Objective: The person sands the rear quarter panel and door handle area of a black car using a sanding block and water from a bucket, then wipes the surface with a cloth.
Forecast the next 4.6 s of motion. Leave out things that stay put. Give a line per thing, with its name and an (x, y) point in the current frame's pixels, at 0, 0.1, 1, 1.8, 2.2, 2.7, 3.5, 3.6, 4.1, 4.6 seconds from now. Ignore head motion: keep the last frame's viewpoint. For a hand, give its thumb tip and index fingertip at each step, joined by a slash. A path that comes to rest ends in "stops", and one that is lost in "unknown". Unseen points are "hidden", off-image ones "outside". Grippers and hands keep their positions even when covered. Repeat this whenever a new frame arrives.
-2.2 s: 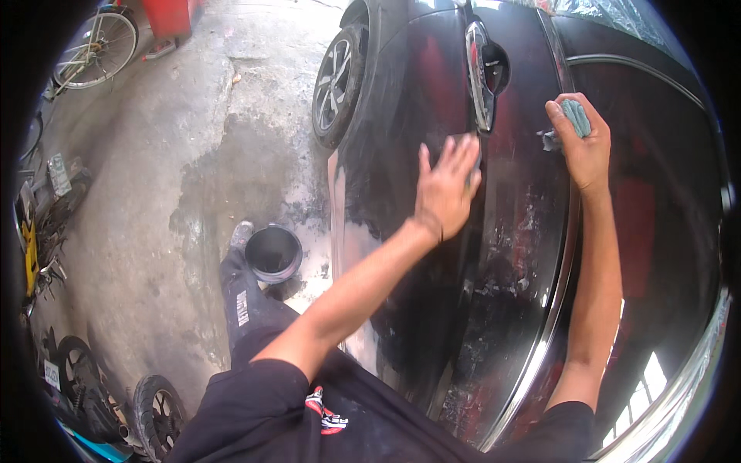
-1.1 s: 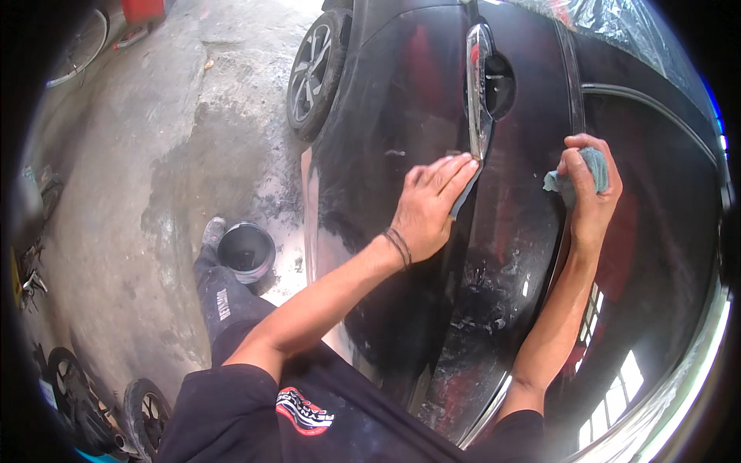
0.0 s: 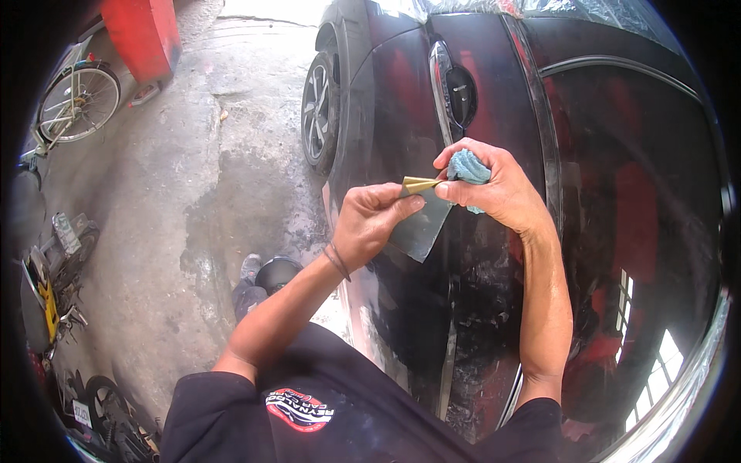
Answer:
blue-green cloth: (469, 169) (464, 170) (544, 135) (540, 133) (534, 134) (527, 131) (518, 126) (517, 125) (540, 113) (544, 116)
folded grey and yellow sandpaper: (421, 218) (419, 220) (449, 190) (451, 176) (447, 168) (458, 149) (450, 150) (449, 145) (451, 129) (456, 127)
left hand: (419, 202)/(425, 194) (417, 204)/(424, 196) (444, 195)/(452, 176) (443, 178)/(455, 172) (450, 174)/(453, 162) (461, 147)/(462, 141) (451, 146)/(452, 135) (450, 150)/(454, 140) (450, 133)/(447, 122) (454, 133)/(452, 118)
right hand: (440, 190)/(444, 171) (436, 189)/(440, 171) (519, 125)/(528, 106) (517, 126)/(525, 100) (515, 129)/(523, 102) (512, 136)/(518, 100) (509, 131)/(519, 97) (511, 131)/(517, 96) (519, 109)/(526, 87) (522, 110)/(528, 88)

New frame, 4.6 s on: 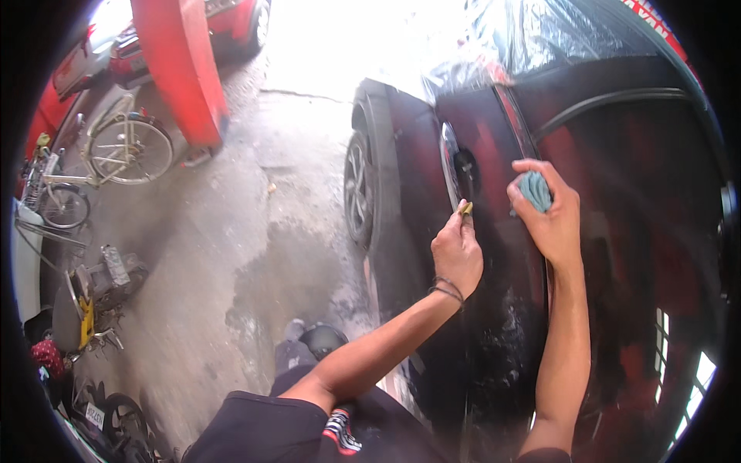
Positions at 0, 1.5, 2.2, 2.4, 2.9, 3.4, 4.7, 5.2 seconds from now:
blue-green cloth: (534, 191) (542, 213) (539, 212) (539, 214) (525, 185) (508, 176) (527, 183) (526, 185)
folded grey and yellow sandpaper: (467, 210) (435, 129) (437, 128) (428, 129) (406, 132) (420, 140) (438, 153) (409, 194)
left hand: (464, 216)/(463, 201) (449, 128)/(439, 122) (447, 130)/(438, 124) (440, 135)/(434, 130) (424, 104)/(419, 103) (428, 123)/(408, 116) (438, 128)/(433, 124) (434, 210)/(436, 193)
right hand: (514, 190)/(517, 168) (522, 215)/(527, 184) (517, 213)/(523, 184) (520, 214)/(524, 185) (511, 194)/(516, 166) stops

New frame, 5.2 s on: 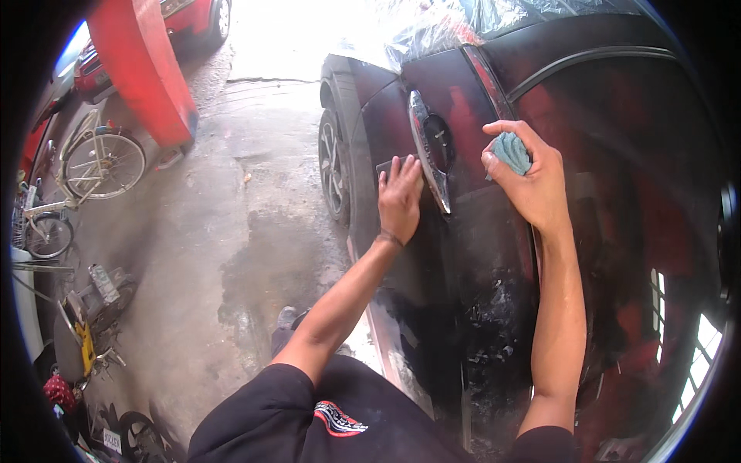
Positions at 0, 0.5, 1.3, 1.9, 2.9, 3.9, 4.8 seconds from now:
blue-green cloth: (511, 153) (515, 159) (513, 93) (501, 96) (501, 93) (488, 85) (499, 93)
folded grey and yellow sandpaper: (390, 170) (405, 152) (413, 166) (404, 165) (403, 151) (456, 129) (448, 116)
left hand: (418, 184)/(418, 167) (421, 179)/(442, 163) (418, 188)/(441, 172) (414, 186)/(432, 171) (415, 174)/(439, 159) (461, 134)/(454, 139) (463, 133)/(444, 124)
right hand: (493, 161)/(494, 136) (494, 165)/(498, 137) (486, 88)/(488, 81) (477, 91)/(481, 84) (475, 91)/(479, 84) (469, 88)/(471, 76) (478, 95)/(477, 81)

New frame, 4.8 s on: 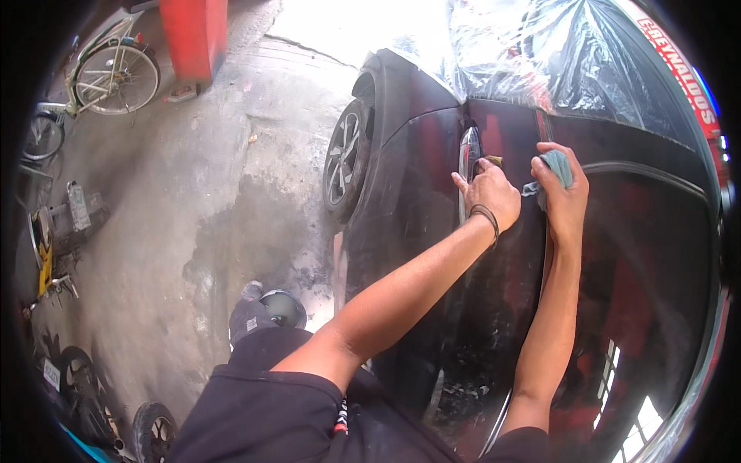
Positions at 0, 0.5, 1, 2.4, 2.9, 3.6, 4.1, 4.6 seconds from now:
blue-green cloth: (555, 170) (558, 172) (533, 169) (542, 164) (543, 161) (531, 154) (540, 157) (541, 158)
folded grey and yellow sandpaper: (492, 162) (503, 177) (494, 168) (473, 205) (474, 224) (468, 191) (469, 192) (460, 211)
left hand: (500, 184)/(484, 167) (498, 193)/(496, 180) (496, 183)/(498, 178) (486, 189)/(482, 189) (497, 199)/(494, 202) (499, 165)/(490, 164) (477, 172)/(476, 165) (480, 189)/(475, 191)
right hand: (537, 164)/(540, 151) (538, 161)/(542, 152) (521, 169)/(521, 156) (530, 164)/(527, 142) (530, 161)/(527, 143) (525, 157)/(523, 138) (530, 153)/(524, 133) (532, 156)/(529, 139)

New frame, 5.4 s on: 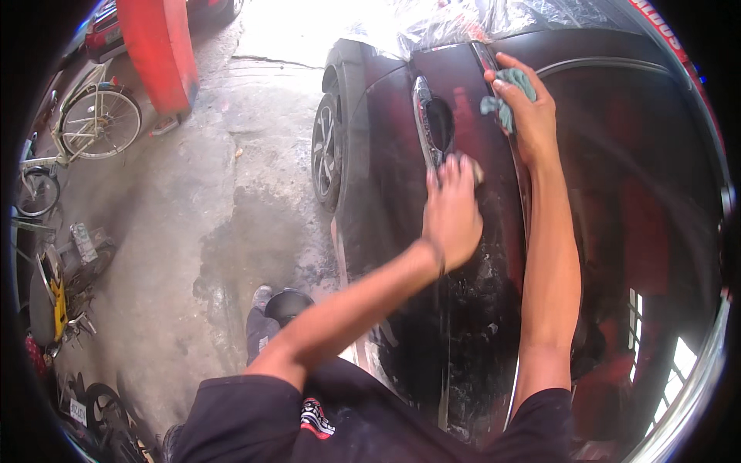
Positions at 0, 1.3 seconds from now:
blue-green cloth: (513, 89) (531, 115)
folded grey and yellow sandpaper: (472, 172) (480, 114)
left hand: (461, 201)/(459, 162) (446, 120)/(481, 94)
right hand: (496, 78)/(494, 59) (518, 85)/(506, 100)

